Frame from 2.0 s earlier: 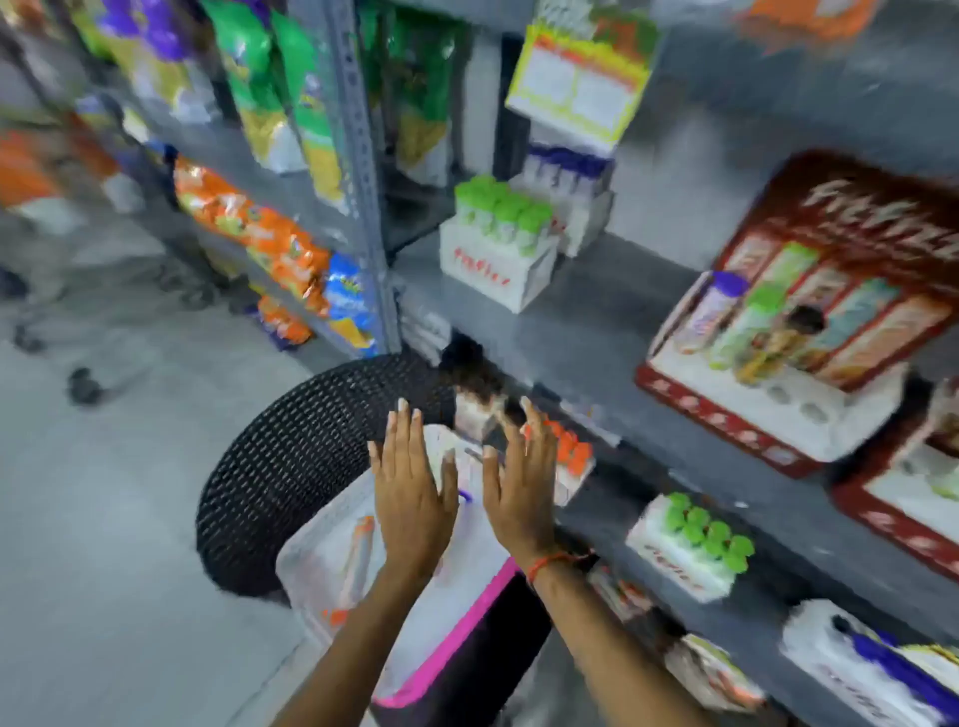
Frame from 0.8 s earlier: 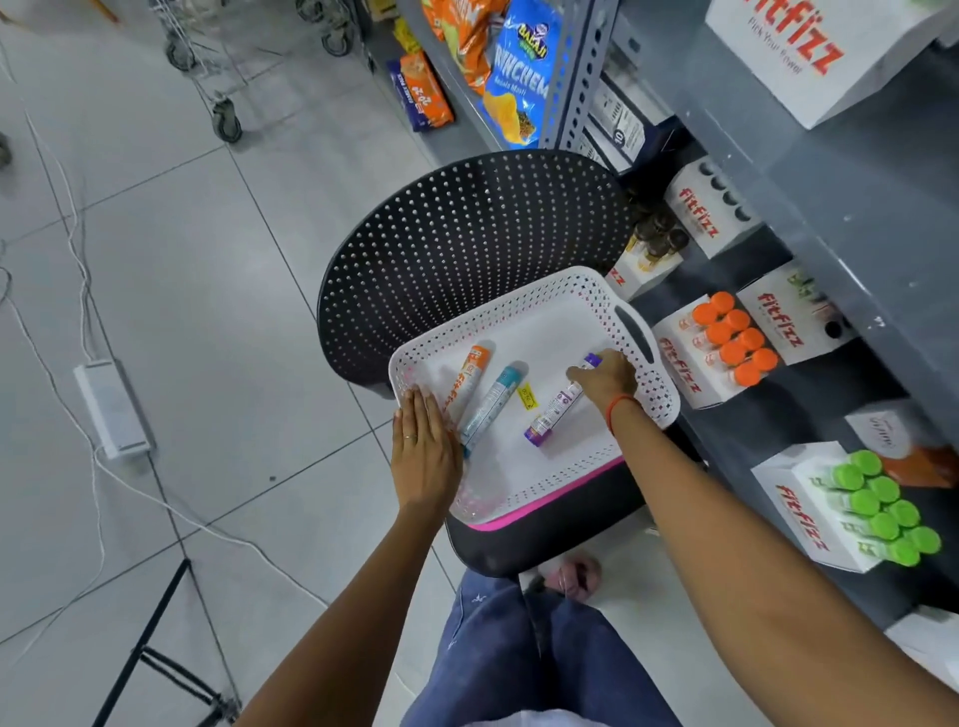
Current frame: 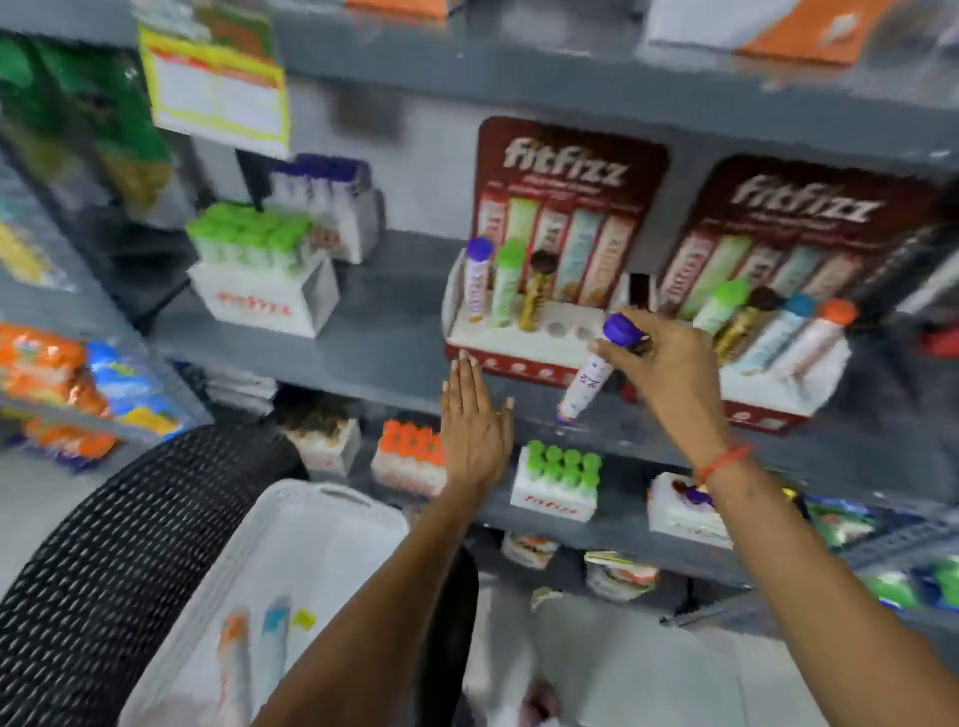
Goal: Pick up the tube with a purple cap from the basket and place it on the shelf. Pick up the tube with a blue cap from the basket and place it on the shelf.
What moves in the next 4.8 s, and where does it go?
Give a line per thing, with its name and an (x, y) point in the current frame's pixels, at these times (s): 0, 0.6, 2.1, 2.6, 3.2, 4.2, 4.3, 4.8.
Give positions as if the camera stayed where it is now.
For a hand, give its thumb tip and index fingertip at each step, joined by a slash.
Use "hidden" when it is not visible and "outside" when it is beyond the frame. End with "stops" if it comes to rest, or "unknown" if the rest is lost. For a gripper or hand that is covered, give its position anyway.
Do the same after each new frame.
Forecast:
white tube with purple cap: (598, 369) (725, 299) (680, 314) stops
tube with blue cap: (271, 655) (271, 655) (271, 655) (271, 655) (264, 651) (523, 405) (558, 379) (589, 278)
left hand: (504, 402)/(468, 365) (543, 413)/(498, 388) (537, 414)/(493, 379) (279, 637)/(229, 630) outside (466, 428)/(428, 391) (482, 417)/(435, 386) (492, 409)/(435, 376)
right hand: (593, 343)/(615, 308) (726, 280)/(721, 248) (624, 290)/(634, 274) (300, 579)/(305, 574) outside (517, 391)/(531, 366) (553, 357)/(568, 330) (596, 258)/(592, 225)

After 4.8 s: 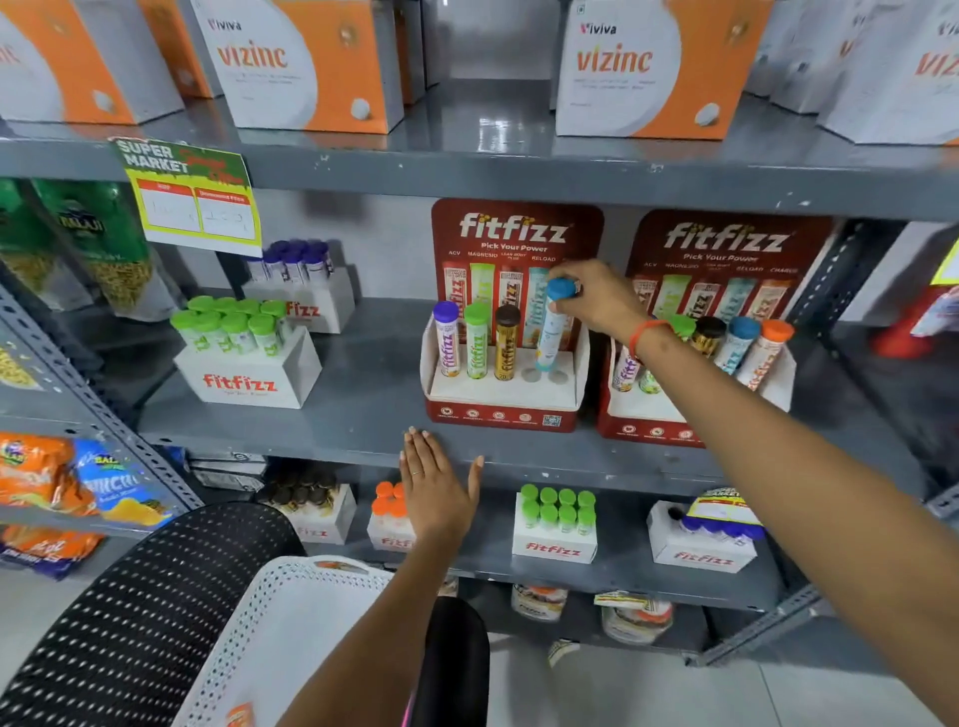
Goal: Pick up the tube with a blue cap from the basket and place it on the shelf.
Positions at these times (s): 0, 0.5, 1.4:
tube with blue cap: (553, 325) (556, 329) (532, 344)
right hand: (555, 308)/(548, 278) (549, 305)/(546, 298) (531, 334)/(538, 307)

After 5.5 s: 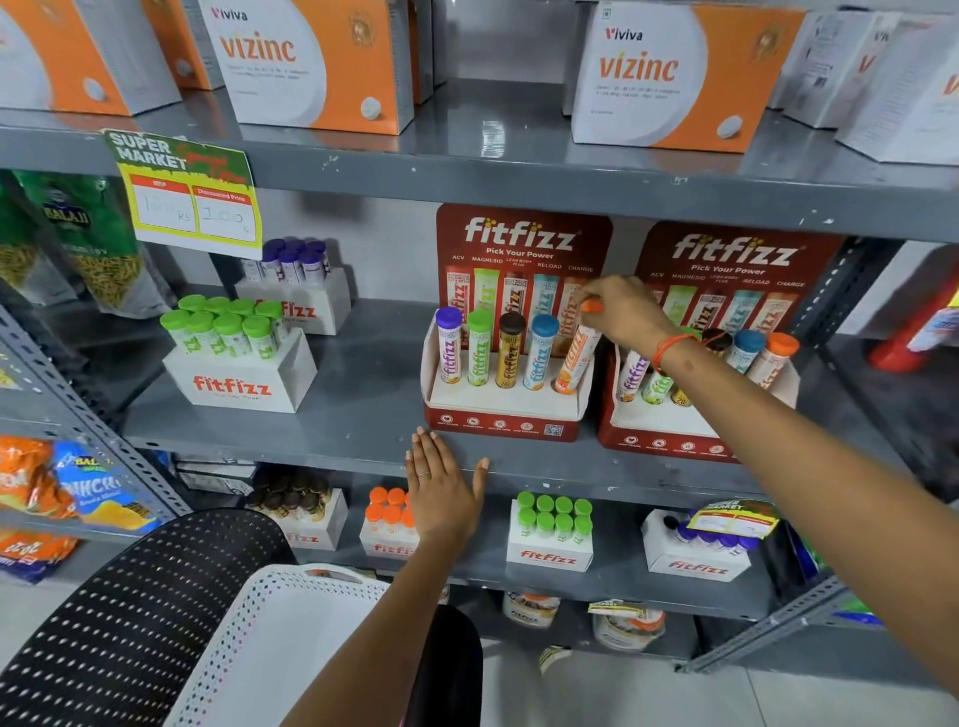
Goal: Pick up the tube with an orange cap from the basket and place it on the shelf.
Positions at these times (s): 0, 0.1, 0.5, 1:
right hand: (584, 316)/(575, 302) (581, 320)/(576, 301) (572, 325)/(560, 299) (575, 348)/(561, 319)

